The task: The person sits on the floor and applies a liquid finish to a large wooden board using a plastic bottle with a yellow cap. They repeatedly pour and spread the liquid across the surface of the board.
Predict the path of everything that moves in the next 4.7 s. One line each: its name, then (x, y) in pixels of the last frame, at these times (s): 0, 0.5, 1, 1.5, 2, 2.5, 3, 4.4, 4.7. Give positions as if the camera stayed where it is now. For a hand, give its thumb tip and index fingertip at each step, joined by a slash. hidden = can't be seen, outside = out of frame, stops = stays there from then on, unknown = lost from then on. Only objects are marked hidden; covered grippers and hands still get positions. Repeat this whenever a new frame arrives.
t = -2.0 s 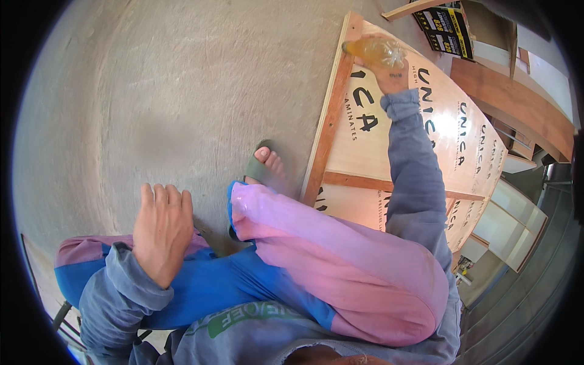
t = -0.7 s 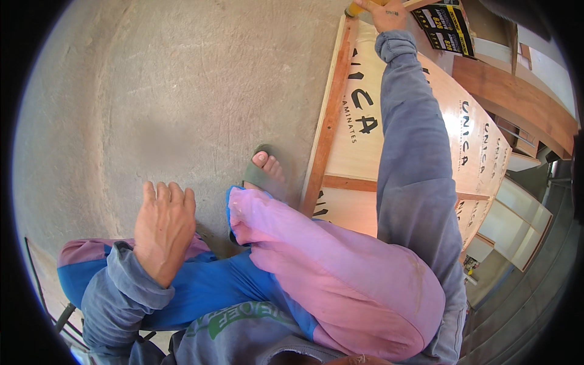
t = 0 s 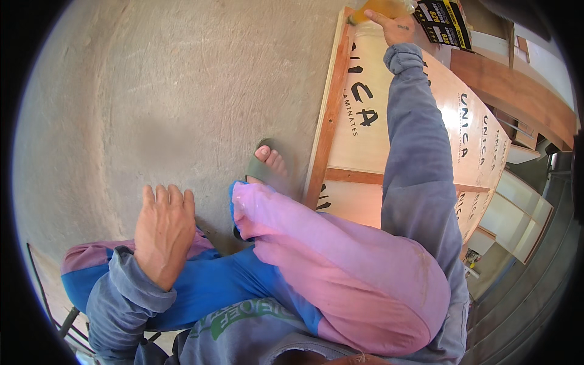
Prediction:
plastic bottle of amber liquid: (383, 9) (389, 15) (385, 24) (378, 29) (384, 22) (377, 31) (371, 15) (374, 54) (380, 12)
left hand: (182, 225)/(178, 195) (182, 217)/(183, 196) (183, 220)/(183, 197) (181, 230)/(178, 197) (184, 221)/(181, 197) (178, 215)/(177, 202) (181, 224)/(177, 198) (176, 218)/(173, 207) (178, 215)/(176, 206)
right hand: (361, 10)/(375, 6) (367, 19)/(379, 13) (366, 33)/(377, 25) (363, 38)/(372, 23) (363, 26)/(374, 12) (360, 40)/(369, 25) (354, 25)/(363, 9) (360, 60)/(368, 39) (362, 23)/(373, 7)

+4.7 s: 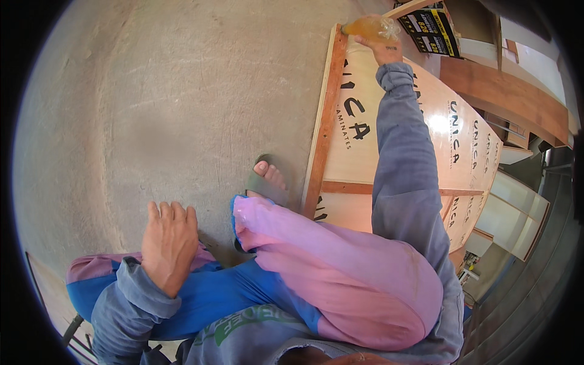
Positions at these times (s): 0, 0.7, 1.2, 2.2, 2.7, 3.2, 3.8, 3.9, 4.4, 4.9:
plastic bottle of amber liquid: (371, 28) (378, 27) (376, 73) (363, 124) (368, 104) (355, 94) (364, 14) (372, 27) (336, 198) (368, 117)
left hand: (183, 229)/(181, 220) (183, 235)/(180, 218) (186, 234)/(182, 225) (181, 240)/(181, 220) (188, 249)/(187, 219) (183, 240)/(180, 229) (181, 238)/(175, 214) (182, 231)/(179, 217) (182, 252)/(186, 226) (183, 254)/(185, 230)
right hand: (354, 40)/(365, 23) (362, 32)/(370, 24) (361, 82)/(370, 64) (347, 134)/(357, 112) (350, 115)/(361, 91) (340, 110)/(344, 86) (347, 23)/(358, 13) (355, 36)/(363, 25) (321, 202)/(329, 177) (349, 125)/(364, 104)

